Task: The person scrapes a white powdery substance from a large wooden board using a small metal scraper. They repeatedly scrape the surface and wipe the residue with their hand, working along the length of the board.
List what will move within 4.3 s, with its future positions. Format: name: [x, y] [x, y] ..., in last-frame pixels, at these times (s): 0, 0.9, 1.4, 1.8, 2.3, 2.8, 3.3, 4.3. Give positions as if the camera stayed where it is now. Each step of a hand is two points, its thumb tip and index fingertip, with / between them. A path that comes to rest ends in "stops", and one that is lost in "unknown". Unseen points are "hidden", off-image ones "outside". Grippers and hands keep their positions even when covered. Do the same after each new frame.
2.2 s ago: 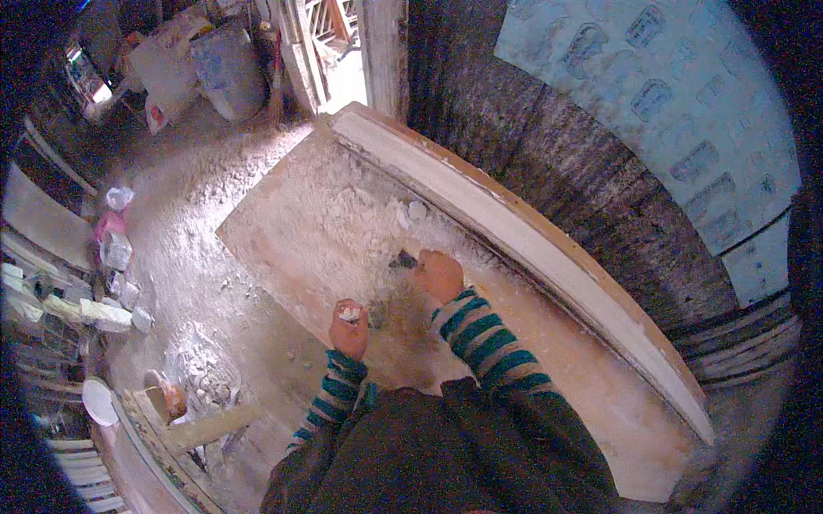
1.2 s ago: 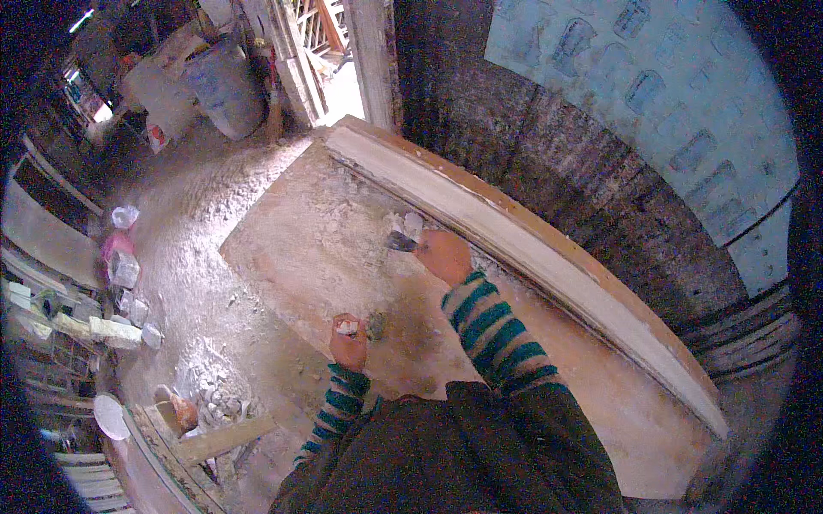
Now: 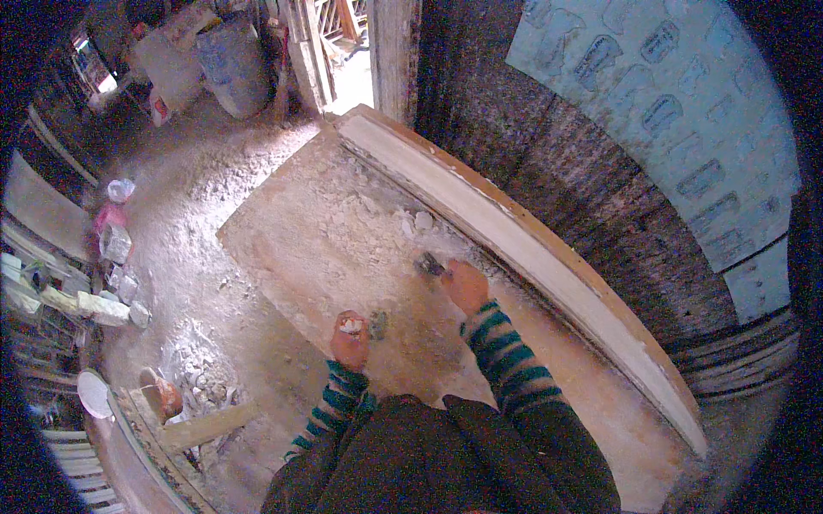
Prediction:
small metal scraper: [436, 267] [389, 244] [491, 322] [542, 389] [525, 384] [542, 403] [541, 397] [551, 411]
dusty paintbrush: [370, 326] [377, 324] [429, 321] [514, 310] [375, 221] [520, 311] [422, 246] [523, 314]
left hand: [365, 321]/[356, 318] [368, 321]/[360, 317] [427, 321]/[420, 315] [511, 302]/[505, 294] [377, 222]/[372, 214] [525, 314]/[520, 305] [408, 255]/[403, 252] [517, 309]/[514, 301]
right hand: [442, 278]/[450, 273] [390, 247]/[399, 239] [502, 336]/[515, 339] [543, 406]/[550, 411] [527, 402]/[533, 407] [541, 420]/[547, 425] [540, 416]/[545, 421] [549, 427]/[554, 429]

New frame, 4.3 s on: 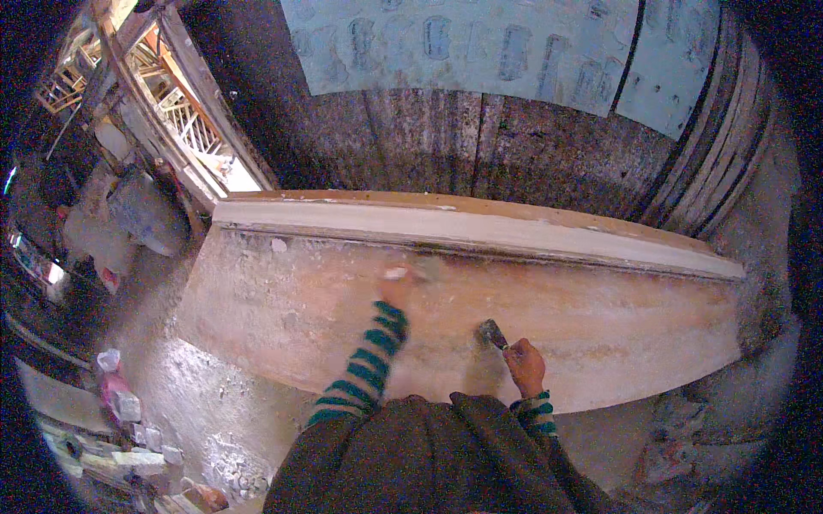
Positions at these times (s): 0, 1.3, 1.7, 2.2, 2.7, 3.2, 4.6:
small metal scraper: [496, 337] [494, 344] [488, 343] [485, 354] [444, 380] [432, 397] [400, 398]
dusty paintbrush: [419, 272] [352, 300] [356, 300] [308, 316] [395, 358] [220, 341] [279, 367]
left hand: [411, 272]/[404, 267] [348, 299]/[343, 294] [349, 299]/[341, 294] [306, 313]/[302, 309] [386, 352]/[382, 345] [224, 338]/[221, 335] [275, 362]/[270, 360]
right hand: [506, 352]/[515, 351] [504, 358]/[512, 355] [497, 359]/[507, 355] [491, 368]/[501, 366] [451, 400]/[461, 400] [437, 416]/[448, 414] [411, 417]/[420, 417]

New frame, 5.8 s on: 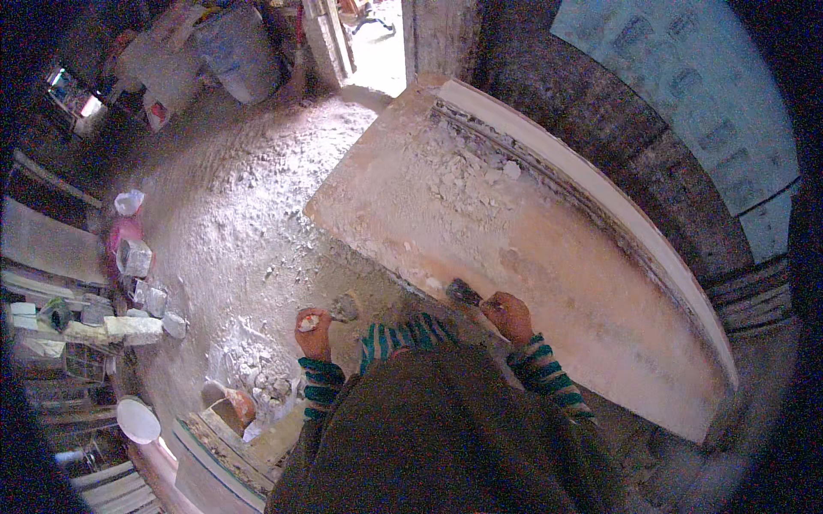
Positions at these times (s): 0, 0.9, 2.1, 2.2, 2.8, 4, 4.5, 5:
small metal scraper: [469, 297] [467, 295] [418, 279] [411, 273] [402, 258] [405, 235] [350, 218] [332, 192]
dusty paintbrush: [336, 312] [358, 313] [349, 337] [350, 337] [351, 339] [333, 322] [329, 333] [310, 331]
left hand: [326, 313]/[318, 313] [350, 315]/[343, 316] [346, 339]/[338, 338] [345, 339]/[336, 338] [344, 341]/[335, 340] [327, 324]/[319, 324] [327, 335]/[322, 336] [304, 334]/[298, 335]
right hand: [482, 308]/[490, 307] [475, 304]/[485, 303] [432, 290]/[442, 288] [422, 285]/[431, 283] [409, 267]/[418, 263] [415, 241]/[429, 238] [362, 228]/[370, 223] [343, 200]/[352, 198]

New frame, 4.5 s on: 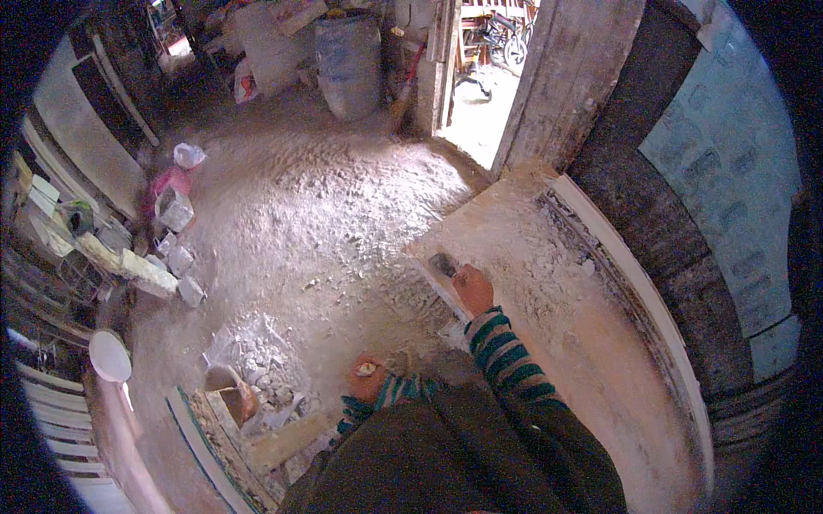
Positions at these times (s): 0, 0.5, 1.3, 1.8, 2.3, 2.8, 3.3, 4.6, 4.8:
small metal scraper: [447, 267] [438, 238] [441, 264] [534, 316] [575, 387] [573, 368] [573, 374] [554, 371] [562, 376]
dusty paintbrush: [388, 364] [375, 357] [371, 360] [446, 337] [490, 324] [515, 340] [478, 270] [501, 322] [494, 325]
left hand: [385, 365]/[380, 364] [368, 358]/[361, 356] [363, 360]/[356, 358] [440, 340]/[434, 336] [486, 315]/[486, 309] [509, 337]/[512, 327] [477, 268]/[479, 262] [494, 319]/[493, 314] [488, 326]/[487, 324]
right hand: [456, 280]/[463, 278] [447, 249]/[454, 250] [445, 273]/[453, 273] [537, 335]/[543, 339] [574, 405]/[573, 411] [570, 385]/[573, 390] [571, 393]/[574, 397] [557, 384]/[559, 386] [566, 390]/[569, 392]

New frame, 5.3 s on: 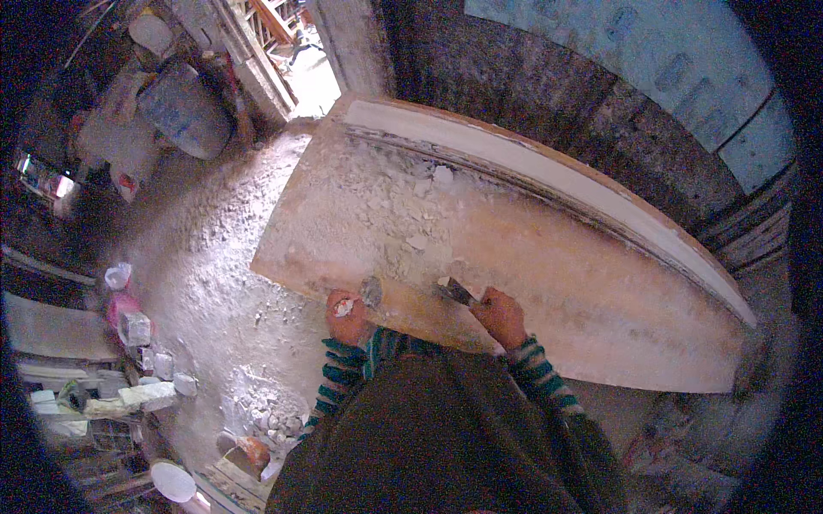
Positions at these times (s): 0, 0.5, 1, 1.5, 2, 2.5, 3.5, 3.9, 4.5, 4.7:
small metal scraper: [463, 294] [460, 289] [478, 309] [451, 298] [467, 305] [453, 276] [484, 279] [502, 298] [480, 284] [487, 292]
dusty paintbrush: [365, 296] [363, 295] [362, 294] [362, 296] [363, 295] [362, 296] [426, 270] [391, 227] [454, 249] [408, 230]
left hand: [360, 301]/[355, 298] [357, 296]/[352, 296] [353, 296]/[347, 296] [358, 299]/[350, 298] [357, 298]/[348, 297] [355, 299]/[349, 299] [422, 271]/[419, 266] [387, 232]/[386, 225] [435, 241]/[431, 235] [405, 225]/[401, 220]
right hand: [471, 306]/[484, 306] [473, 301]/[486, 300] [488, 321]/[501, 318] [467, 313]/[478, 311] [481, 318]/[492, 317] [462, 285]/[476, 285] [494, 292]/[511, 290] [512, 313]/[527, 316] [493, 302]/[507, 303] [498, 308]/[512, 310]

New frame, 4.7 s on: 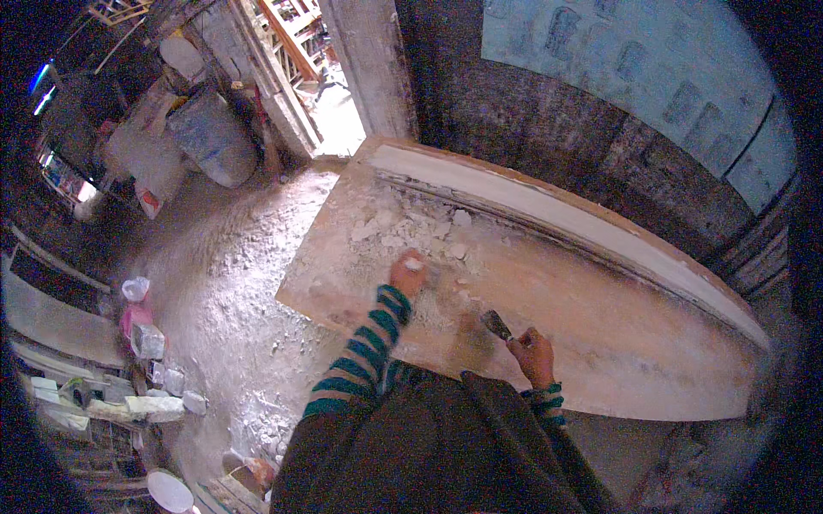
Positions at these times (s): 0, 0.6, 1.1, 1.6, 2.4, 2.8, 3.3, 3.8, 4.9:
small metal scraper: [500, 329] [517, 339] [486, 333] [475, 342] [455, 332] [462, 333] [459, 340] [433, 330] [441, 333]
dusty paintbrush: [428, 270] [327, 223] [388, 247] [302, 230] [291, 251] [338, 267] [314, 270] [277, 259] [281, 274]
left hand: [425, 265]/[422, 260] [319, 226]/[316, 221] [372, 241]/[368, 236] [304, 227]/[300, 225] [294, 251]/[289, 249] [334, 265]/[328, 262] [305, 270]/[300, 267] [276, 260]/[272, 259] [278, 271]/[274, 270]
right hand: [511, 343]/[524, 345] [524, 357]/[537, 360] [493, 350]/[506, 352] [481, 361]/[494, 365] [465, 349]/[479, 353] [471, 351]/[486, 354] [468, 356]/[483, 359] [445, 346]/[460, 347] [451, 350]/[466, 350]

